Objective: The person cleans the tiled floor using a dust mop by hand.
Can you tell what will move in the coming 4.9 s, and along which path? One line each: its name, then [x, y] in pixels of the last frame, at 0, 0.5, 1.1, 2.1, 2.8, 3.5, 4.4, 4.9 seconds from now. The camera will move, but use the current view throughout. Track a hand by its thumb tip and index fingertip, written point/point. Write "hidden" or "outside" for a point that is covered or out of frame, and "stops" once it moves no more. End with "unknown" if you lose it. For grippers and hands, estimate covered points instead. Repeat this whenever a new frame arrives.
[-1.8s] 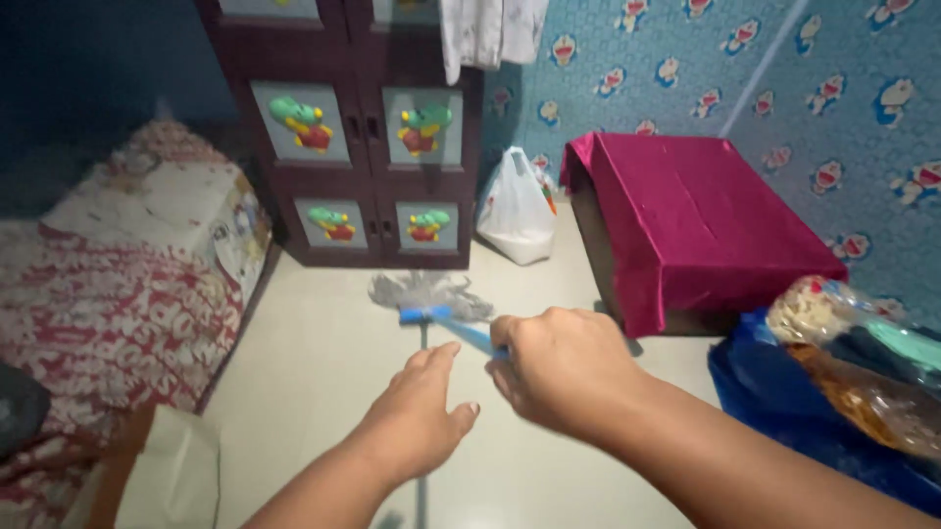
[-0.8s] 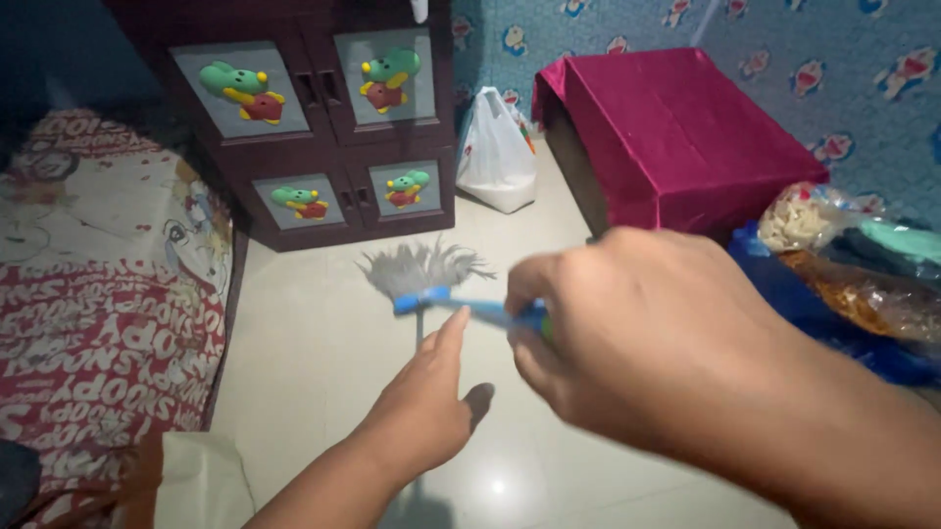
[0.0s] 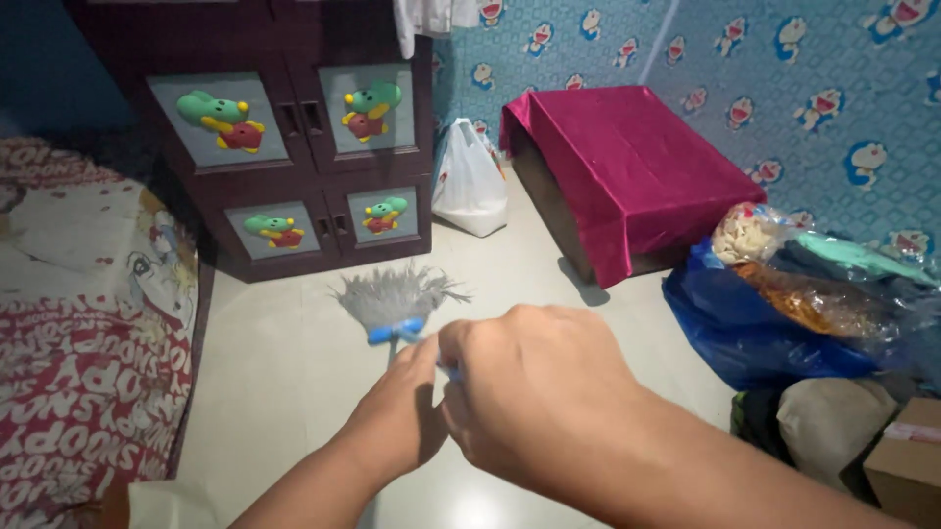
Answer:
dust mop with blue handle and gray strings: [396, 329] [370, 280] [401, 339] [702, 335] [644, 294] [658, 308] [631, 318] [633, 337]
left hand: [457, 398]/[452, 340] [446, 405]/[426, 332] [471, 403]/[453, 325] [735, 441]/[742, 396] [624, 426]/[596, 365] [642, 461]/[610, 405] [559, 435]/[557, 388] [567, 461]/[567, 411]
right hand: [458, 395]/[465, 369] [490, 369]/[482, 345] [493, 365]/[489, 346] [749, 395]/[767, 381] [798, 330]/[776, 323] [729, 392]/[719, 385] [758, 394]/[740, 385] [655, 431]/[651, 409]

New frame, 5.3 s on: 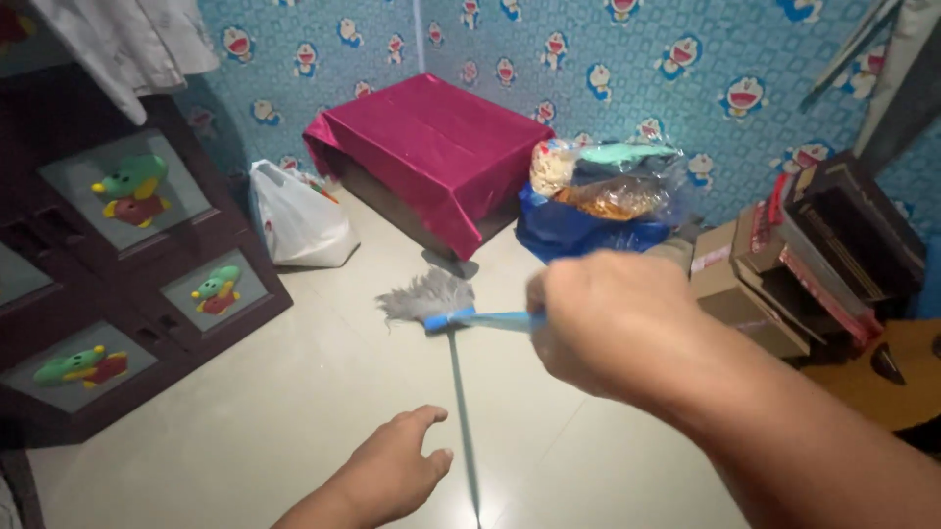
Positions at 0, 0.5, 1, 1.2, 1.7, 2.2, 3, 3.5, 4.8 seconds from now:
dust mop with blue handle and gray strings: [450, 319] [454, 294] [485, 340] [471, 317] [504, 356] [483, 306] [504, 305] [537, 332] [493, 306]
left hand: [445, 456]/[437, 417] [454, 433]/[448, 392] [478, 437]/[472, 394] [486, 446]/[477, 402] [493, 451]/[485, 407] [479, 450]/[473, 408] [510, 395]/[503, 349] [570, 435]/[554, 370] [469, 434]/[464, 400]
right hand: [557, 334]/[547, 330] [537, 383]/[534, 371] [552, 369]/[556, 364] [523, 383]/[525, 373] [596, 359]/[596, 341] [584, 399]/[579, 389] [580, 372]/[582, 359] [580, 396]/[586, 382] [594, 369]/[593, 355]

